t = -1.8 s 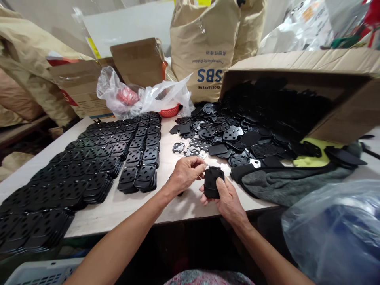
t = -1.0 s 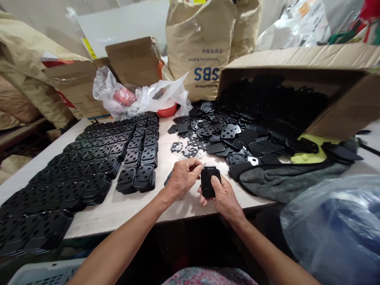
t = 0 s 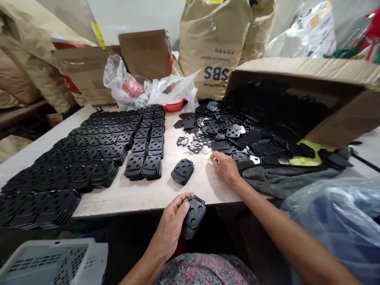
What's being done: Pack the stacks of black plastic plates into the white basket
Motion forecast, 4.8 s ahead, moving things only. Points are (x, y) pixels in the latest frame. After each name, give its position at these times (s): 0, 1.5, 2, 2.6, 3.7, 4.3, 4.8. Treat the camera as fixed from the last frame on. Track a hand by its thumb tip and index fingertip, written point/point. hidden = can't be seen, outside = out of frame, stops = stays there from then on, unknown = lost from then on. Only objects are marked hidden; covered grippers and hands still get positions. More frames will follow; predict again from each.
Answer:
black hinged plastic plate assembly: (194, 216) (172, 237) (173, 237) (172, 218) (183, 168) (184, 168) (180, 163)
thin metal hinge pin: hidden (176, 216) (179, 215) (181, 199) hidden hidden hidden
left hand: (195, 201)/(194, 195) (175, 225)/(177, 223) (179, 226)/(178, 223) (181, 209)/(177, 204) (188, 171)/(180, 162) (187, 179)/(175, 157) (183, 174)/(170, 158)
right hand: (214, 161)/(210, 161) (184, 219)/(189, 218) (186, 222)/(190, 221) (184, 205)/(185, 210) (210, 170)/(206, 177) (208, 173)/(204, 181) (200, 172)/(197, 173)

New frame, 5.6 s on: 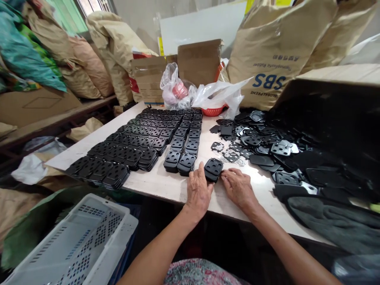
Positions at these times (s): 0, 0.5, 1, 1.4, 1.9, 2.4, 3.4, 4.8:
solid black plastic plate with tab: (261, 160) (261, 160) (258, 159) (266, 160) (227, 201) (223, 195) (224, 202) (207, 210)
left hand: (210, 183)/(202, 162) (209, 185)/(203, 166) (204, 188)/(202, 175) (214, 191)/(215, 186) (230, 189)/(232, 191) (227, 188)/(227, 188) (225, 198)/(228, 195) (211, 203)/(213, 201)
right hand: (224, 177)/(219, 178) (226, 172)/(223, 174) (257, 165)/(258, 160) (266, 159)/(258, 157) (246, 187)/(240, 182) (237, 154)/(233, 154) (240, 175)/(238, 177) (218, 195)/(220, 199)

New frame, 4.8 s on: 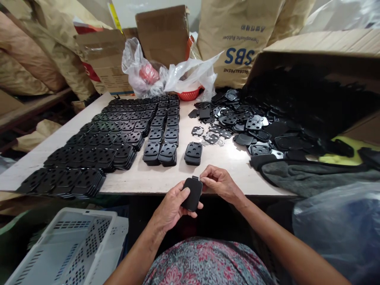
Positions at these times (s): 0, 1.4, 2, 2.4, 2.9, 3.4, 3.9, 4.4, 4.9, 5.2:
solid black plastic plate with tab: (192, 194) (237, 164) (235, 162) (230, 180) (227, 189) (229, 190) (225, 191) (221, 192) (223, 196) (227, 190)
perforated black plastic plate: hidden hidden (229, 119) (229, 169) (224, 178) (225, 179) (223, 183) (220, 189) (223, 194) (226, 188)
left hand: (194, 187)/(197, 185) (232, 121)/(229, 116) (232, 122)/(232, 122) (232, 165)/(222, 170) (226, 176)/(219, 180) (225, 178)/(219, 181) (226, 181)/(219, 183) (219, 179)/(214, 182) (223, 178)/(214, 188) (227, 168)/(219, 178)
right hand: (200, 178)/(203, 181) (244, 156)/(229, 158) (243, 154)/(229, 157) (239, 164)/(225, 166) (232, 172)/(218, 175) (231, 172)/(218, 178) (228, 174)/(215, 180) (222, 182)/(213, 184) (226, 185)/(212, 194) (228, 177)/(216, 183)

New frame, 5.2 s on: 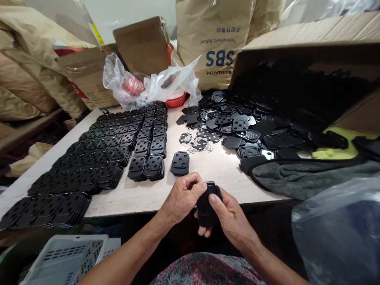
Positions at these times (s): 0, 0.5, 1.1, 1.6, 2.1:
solid black plastic plate with tab: (209, 206) (227, 170) (230, 170) stops
perforated black plastic plate: (208, 203) (227, 168) (230, 168) (230, 170) (228, 171)
left hand: (208, 181)/(201, 193) (202, 149)/(203, 150) (211, 144)/(213, 146) (225, 156)/(226, 157) (223, 156)/(224, 158)
right hand: (209, 192)/(200, 197) (226, 161)/(223, 165) (231, 161)/(225, 165) (235, 163)/(222, 166) (232, 163)/(222, 166)

